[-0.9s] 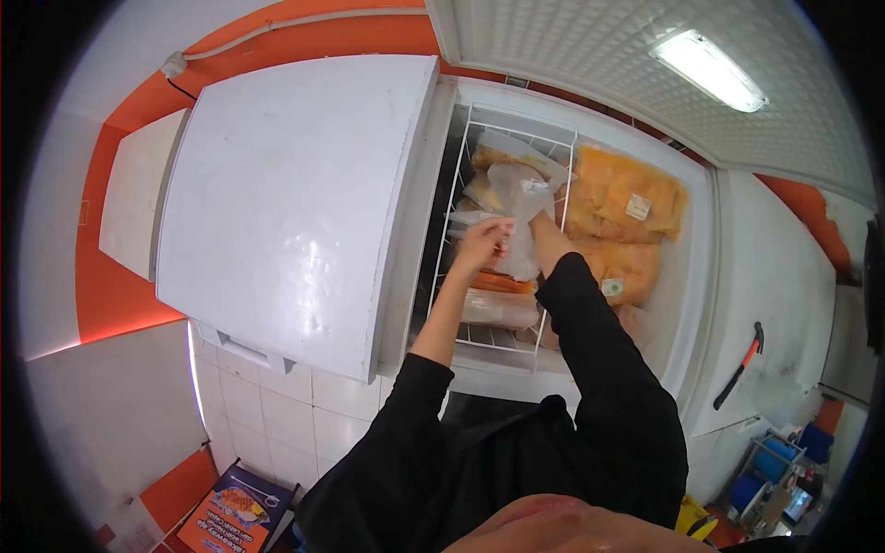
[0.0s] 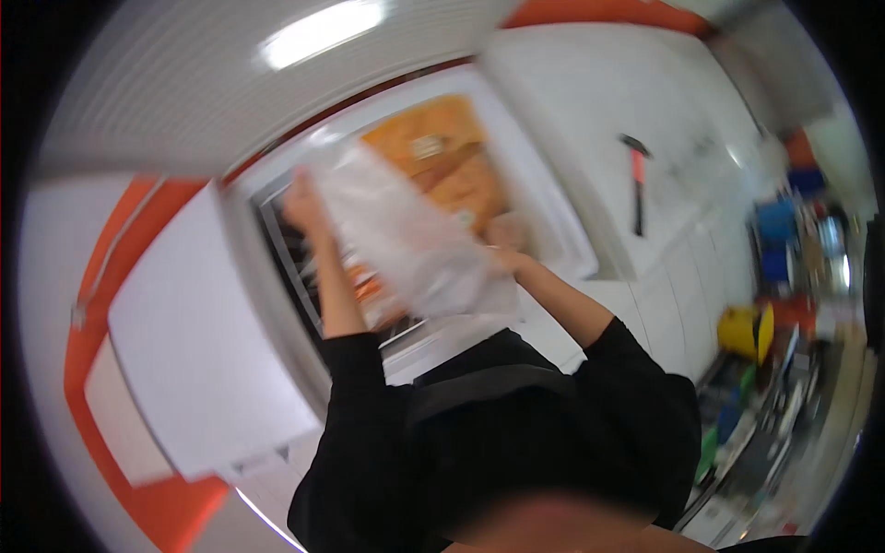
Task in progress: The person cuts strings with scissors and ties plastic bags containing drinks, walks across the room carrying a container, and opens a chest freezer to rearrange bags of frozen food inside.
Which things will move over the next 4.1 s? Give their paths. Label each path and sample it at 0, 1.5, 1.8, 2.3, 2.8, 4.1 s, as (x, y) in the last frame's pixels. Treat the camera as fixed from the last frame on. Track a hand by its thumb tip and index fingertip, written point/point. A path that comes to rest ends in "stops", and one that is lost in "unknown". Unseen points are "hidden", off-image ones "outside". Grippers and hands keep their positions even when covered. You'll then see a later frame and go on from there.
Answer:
empty translucent plastic bag: (401, 232) (332, 219) stops
loose clear bag of frozen orange pieces: (507, 232) (482, 260) (479, 261) (442, 240) (437, 166) (438, 170)
left hand: (305, 171)/(312, 177) (465, 252)/(449, 242) (467, 276)/(455, 265) (424, 202)/(426, 198) (415, 166)/(397, 148) (477, 260)/(474, 250)
right hand: (462, 281)/(437, 248) (495, 239)/(485, 237) (512, 243)/(499, 231) (486, 236)/(471, 208) (479, 132)/(470, 124) (486, 255)/(488, 251)

